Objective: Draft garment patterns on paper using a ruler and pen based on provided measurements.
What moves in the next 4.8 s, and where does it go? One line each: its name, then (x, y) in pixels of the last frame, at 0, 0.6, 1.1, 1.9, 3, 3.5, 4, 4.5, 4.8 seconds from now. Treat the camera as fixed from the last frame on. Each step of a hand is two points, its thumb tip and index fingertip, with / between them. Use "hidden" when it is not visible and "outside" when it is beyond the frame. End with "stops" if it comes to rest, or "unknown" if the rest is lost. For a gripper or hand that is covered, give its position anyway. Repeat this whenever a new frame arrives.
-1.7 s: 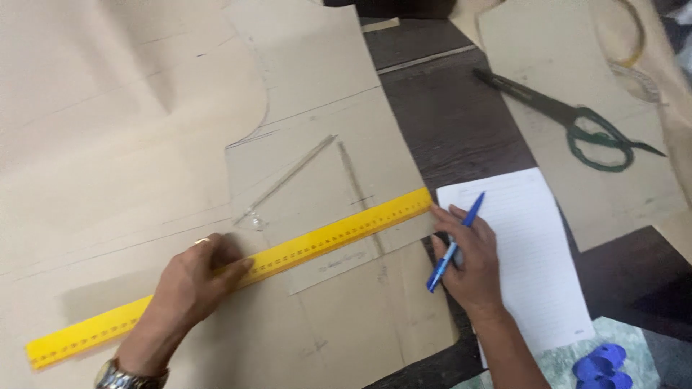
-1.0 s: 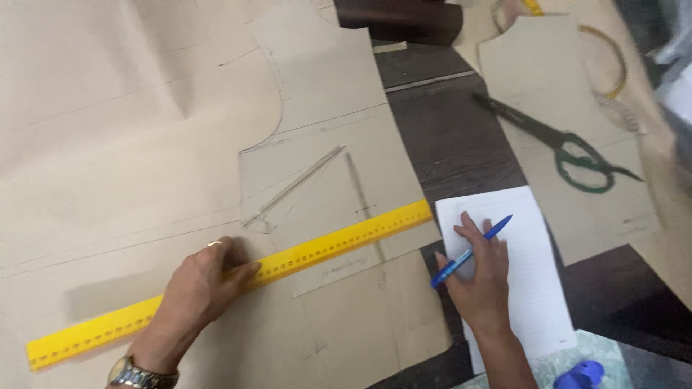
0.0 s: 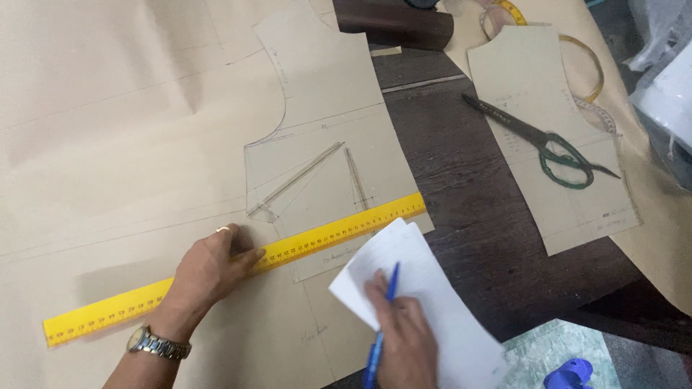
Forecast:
yellow ruler: (244, 265) (248, 257) (250, 259) (245, 262) (197, 281) stops
blue ballpoint pen: (382, 326) (416, 330) (384, 297) (397, 308) (397, 303) (397, 303) (396, 304) (395, 313) (394, 313)
stack of white lined paper: (416, 319) (398, 326) stops
left hand: (258, 253)/(239, 257) (254, 249)/(243, 250) (255, 249)/(244, 251) (253, 254)/(243, 255) (201, 275)/(183, 287) stops
right hand: (377, 312)/(371, 282) (396, 312)/(370, 315) (348, 288)/(344, 273) (365, 294)/(362, 287) (365, 293)/(360, 285) (365, 294)/(360, 286) (365, 295)/(362, 285) (360, 304)/(360, 296) (363, 303)/(363, 295)

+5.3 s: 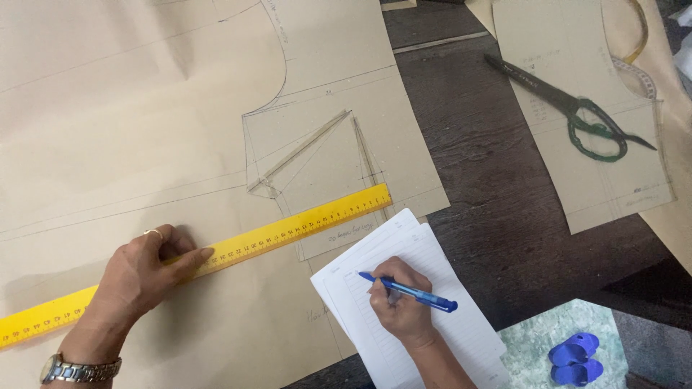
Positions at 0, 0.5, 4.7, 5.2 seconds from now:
blue ballpoint pen: (408, 291) (407, 291) (522, 164) (651, 182)
green-handled tailor's scissors: (570, 106) (570, 106) (505, 103) (489, 110)
right hand: (373, 281)/(374, 279) (370, 281)/(372, 278) (505, 171)/(523, 152) (643, 182)/(676, 179)

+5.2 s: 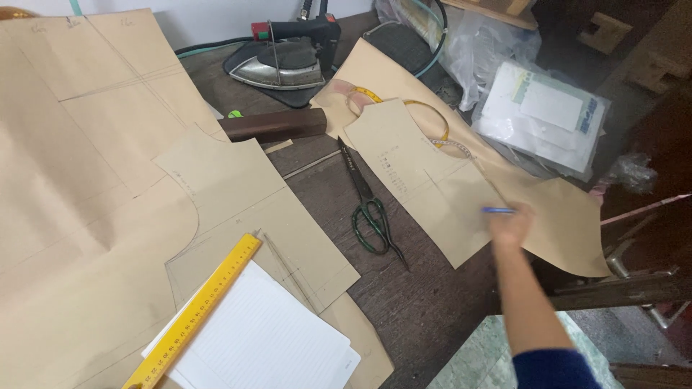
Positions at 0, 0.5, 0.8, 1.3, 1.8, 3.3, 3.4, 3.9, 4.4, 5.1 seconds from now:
yellow ruler: hidden (150, 375) outside outside outside outside outside outside outside outside
blue ballpoint pen: (498, 211) (523, 194) (527, 189) (382, 254) (324, 285) (351, 292) stops
brown bodice pattern piece with measurement list: (427, 178) (429, 170) (468, 143) (220, 270) (209, 248) stops
right hand: (494, 212)/(510, 204) (543, 183)/(537, 189) (517, 141)/(545, 147) (353, 213)/(388, 206) (308, 272)/(325, 266) (341, 279)/(339, 273) stops

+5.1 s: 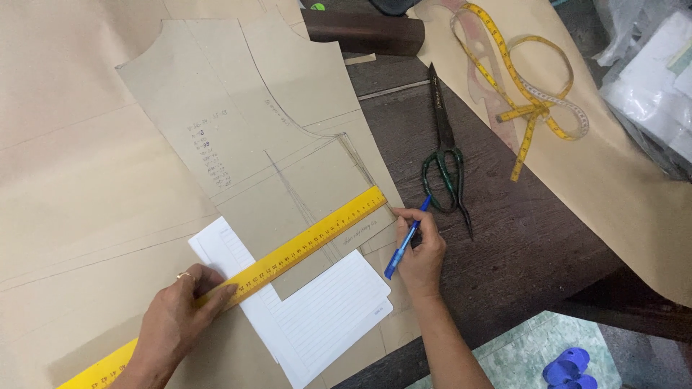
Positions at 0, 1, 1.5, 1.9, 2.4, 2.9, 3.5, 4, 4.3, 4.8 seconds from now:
yellow ruler: (222, 294) (222, 300) (223, 299) (224, 297) (225, 298) (224, 299) (102, 304) (72, 301) stops
blue ballpoint pen: (407, 238) (409, 238) (411, 237) (411, 236) (413, 237) (413, 255) (421, 238) (405, 215) (403, 218) (414, 218)
left hand: (228, 287)/(220, 293) (233, 288)/(218, 295) (232, 286)/(219, 295) (235, 287)/(219, 296) (235, 287)/(220, 294) (235, 287)/(223, 292) (93, 308)/(90, 308) (165, 301)/(150, 279) (260, 284)/(252, 251) (253, 287)/(251, 256)
right hand: (400, 221)/(400, 212) (400, 221)/(400, 213) (400, 221)/(401, 213) (401, 221)/(403, 213) (402, 221)/(403, 213) (393, 229)/(388, 217) (400, 220)/(407, 203) (375, 215)/(400, 194) (379, 208)/(397, 194) (388, 208)/(395, 199)

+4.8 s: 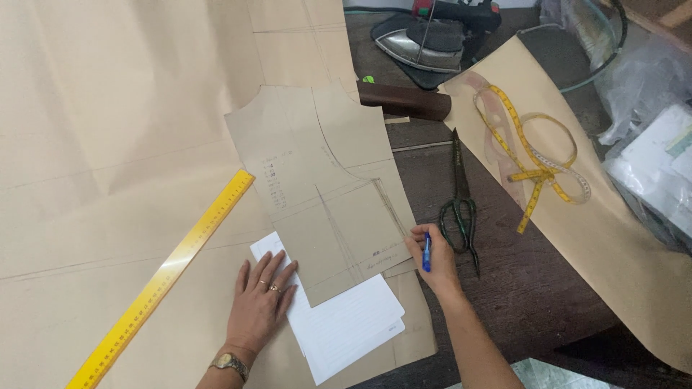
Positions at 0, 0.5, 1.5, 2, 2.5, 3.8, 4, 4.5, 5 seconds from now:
blue ballpoint pen: (427, 251) (433, 248) (536, 245) (537, 227) (408, 256) (460, 242) (516, 237) (557, 215) (405, 226)
stack of white lined paper: (324, 309) (324, 309) (324, 309) (324, 309) (324, 309) (422, 218) (486, 204) (507, 202) (507, 202)
brown bodice pattern piece with measurement list: (318, 191) (320, 191) (486, 147) (480, 161) (478, 132) stops
left hand: (293, 288)/(295, 262) (291, 287)/(294, 263) (293, 285)/(287, 256) (291, 286)/(286, 258) (291, 288)/(286, 260) (285, 281)/(276, 253) (286, 280)/(278, 254) (287, 283)/(279, 256) (253, 276)/(244, 252)
right hand: (407, 240)/(413, 233) (411, 232)/(414, 227) (529, 231)/(543, 233) (536, 217)/(546, 217) (387, 241)/(387, 245) (451, 232)/(462, 223) (510, 224)/(523, 220) (542, 216)/(563, 211) (398, 217)/(400, 205)

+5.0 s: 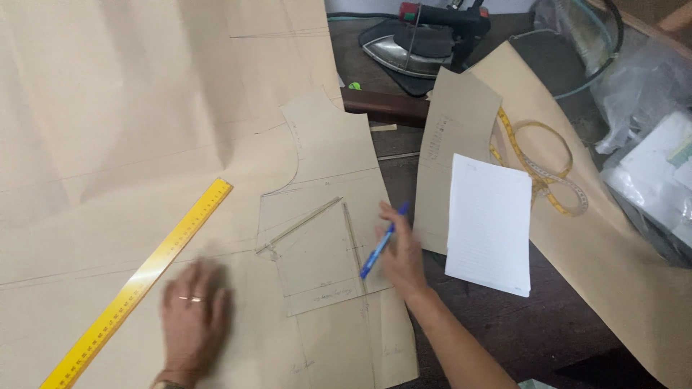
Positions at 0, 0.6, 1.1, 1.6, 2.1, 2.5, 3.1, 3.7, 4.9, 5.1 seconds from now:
blue ballpoint pen: (384, 241) (384, 222) stops
left hand: (224, 292)/(215, 267) (149, 291)/(128, 265) stops
right hand: (377, 231)/(379, 218) (382, 215)/(380, 203) (382, 211)/(381, 201) (375, 215)/(382, 207) stops

